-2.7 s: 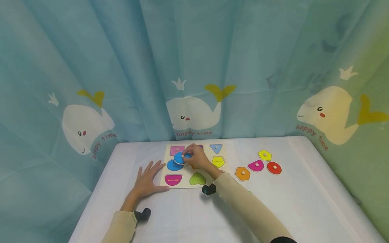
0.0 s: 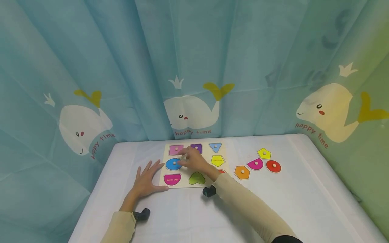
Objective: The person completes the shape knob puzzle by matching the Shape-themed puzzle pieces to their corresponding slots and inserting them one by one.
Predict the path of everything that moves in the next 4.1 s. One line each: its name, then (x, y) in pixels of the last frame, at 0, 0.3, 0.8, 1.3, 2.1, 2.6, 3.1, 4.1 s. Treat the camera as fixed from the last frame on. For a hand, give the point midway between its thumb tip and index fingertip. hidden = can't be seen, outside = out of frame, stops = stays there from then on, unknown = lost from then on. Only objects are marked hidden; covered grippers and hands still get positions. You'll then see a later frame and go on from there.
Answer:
right hand: (177, 160) (185, 158) (207, 158) (230, 159) (244, 168) (242, 171) (242, 173) (242, 169)

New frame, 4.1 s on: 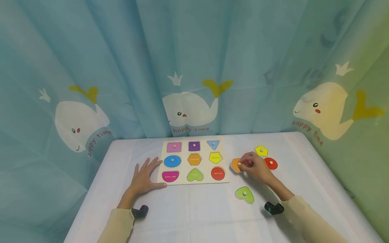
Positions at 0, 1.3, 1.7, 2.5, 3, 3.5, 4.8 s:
orange hexagon puzzle piece: (238, 165) (214, 150) (206, 150) (195, 159) stops
right hand: (240, 166) (214, 150) (206, 151) (195, 159) stops

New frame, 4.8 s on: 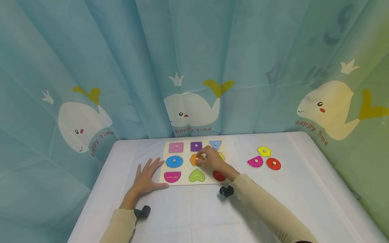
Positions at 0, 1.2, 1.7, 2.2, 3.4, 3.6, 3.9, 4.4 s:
right hand: (196, 160) (243, 141) (264, 143) (267, 148) (266, 151) stops

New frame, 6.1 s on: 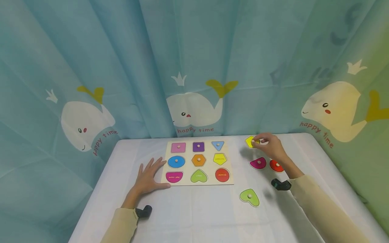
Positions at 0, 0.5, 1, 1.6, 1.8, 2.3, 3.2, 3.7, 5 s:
yellow pentagon puzzle piece: (252, 142) (239, 148) (225, 153) (220, 158) stops
right hand: (254, 142) (239, 148) (226, 153) (220, 158) (220, 158) (219, 159) (219, 159) (220, 158) (260, 161)

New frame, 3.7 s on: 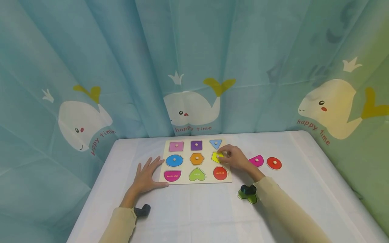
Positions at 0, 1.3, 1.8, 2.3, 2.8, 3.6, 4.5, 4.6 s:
magenta semicircle puzzle piece: (257, 161) (257, 161) (256, 162) (256, 162) (256, 162) (242, 153) (202, 157) (198, 158)
right hand: (218, 156) (258, 159) (257, 161) (257, 161) (257, 161) (242, 153) (201, 157) (197, 158)

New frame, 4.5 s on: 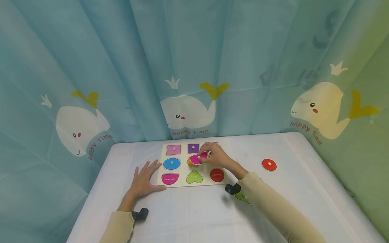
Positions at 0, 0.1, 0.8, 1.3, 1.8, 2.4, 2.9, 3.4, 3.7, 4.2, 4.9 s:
magenta semicircle puzzle piece: (199, 159) (195, 160) (171, 174) (170, 178) stops
right hand: (198, 159) (194, 160) (169, 173) (168, 177) (168, 177) (170, 176) (193, 172) (223, 178) (235, 184) (243, 193) (244, 196)

